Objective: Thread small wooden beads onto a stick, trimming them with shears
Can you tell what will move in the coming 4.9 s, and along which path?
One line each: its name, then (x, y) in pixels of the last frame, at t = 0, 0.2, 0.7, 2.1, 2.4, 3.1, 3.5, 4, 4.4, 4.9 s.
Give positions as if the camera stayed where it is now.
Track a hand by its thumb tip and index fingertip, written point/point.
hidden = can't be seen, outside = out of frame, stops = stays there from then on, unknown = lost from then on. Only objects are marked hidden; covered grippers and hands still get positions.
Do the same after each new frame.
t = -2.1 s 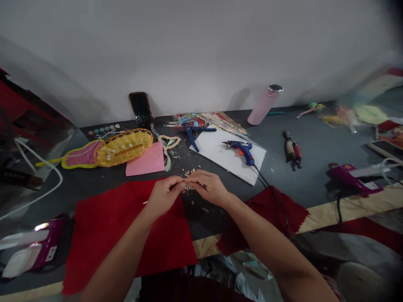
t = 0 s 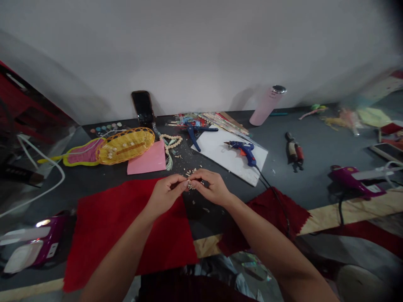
blue-handled shears: (193, 132) (193, 132) (193, 132) (193, 132) (193, 132) (202, 114) (206, 104) (231, 138) (206, 153) (205, 155)
thin wooden stick: (171, 190) (171, 190) (171, 189) (164, 190) (157, 184) (159, 181) (158, 183) (156, 181) (165, 179) (171, 176)
left hand: (188, 183)/(190, 186) (188, 183)/(190, 186) (187, 183)/(189, 186) (182, 180)/(184, 180) (174, 173)/(176, 172) (174, 171)/(176, 173) (174, 172)/(175, 172) (172, 171)/(175, 168) (177, 168)/(180, 165) (183, 169)/(185, 168)
right hand: (193, 184)/(189, 181) (192, 183)/(190, 182) (192, 182)/(189, 183) (196, 175)/(193, 175) (198, 174)/(194, 171) unknown

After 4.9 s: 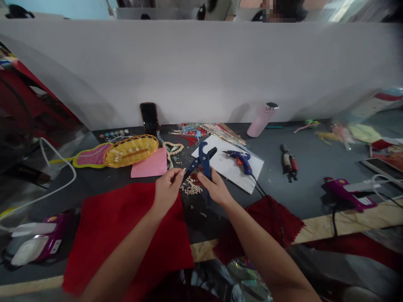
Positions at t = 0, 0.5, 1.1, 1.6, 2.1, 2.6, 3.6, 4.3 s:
blue-handled shears: (203, 161) (204, 168) (187, 176) stops
left hand: (183, 174)/(185, 173) (176, 173)/(179, 172) (174, 175)/(175, 173) (174, 174)/(175, 177) stops
right hand: (200, 174)/(198, 169) (199, 183)/(202, 158) (195, 188)/(192, 167) (195, 188)/(192, 169) (196, 188)/(192, 169) (196, 189)/(192, 171) stops

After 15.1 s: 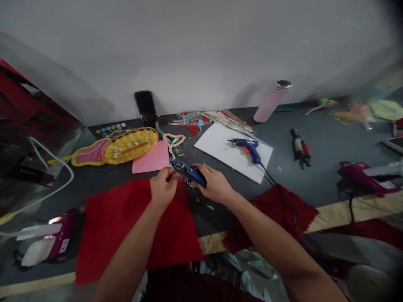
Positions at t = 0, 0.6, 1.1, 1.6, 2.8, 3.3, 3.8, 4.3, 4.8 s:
blue-handled shears: (190, 171) (190, 173) (191, 174) (189, 172) (189, 173) (190, 174) (190, 173) (190, 173) (198, 164)
right hand: (197, 182)/(192, 166) (196, 184)/(191, 166) (197, 184)/(192, 166) (198, 183)/(193, 168) (195, 183)/(192, 170) (197, 185)/(191, 166) (195, 184)/(191, 165) (195, 183)/(192, 163) (199, 176)/(199, 155)

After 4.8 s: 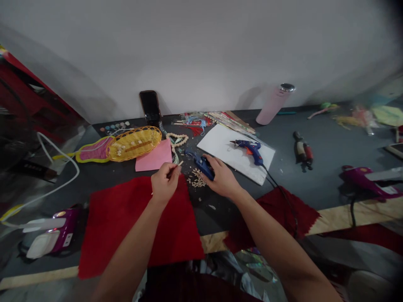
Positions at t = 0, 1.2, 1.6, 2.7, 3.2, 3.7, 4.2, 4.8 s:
blue-handled shears: (201, 164) (191, 172) (191, 172) (192, 171) stops
left hand: (178, 169)/(178, 168) (180, 171)/(180, 171) (179, 171)/(179, 171) (182, 171)/(181, 172) (180, 170)/(180, 175) (180, 171)/(181, 176) (181, 171)/(179, 179) (180, 170)/(181, 174)
right hand: (202, 175)/(203, 155) (196, 182)/(194, 167) (196, 182)/(195, 169) (198, 181)/(197, 169) stops

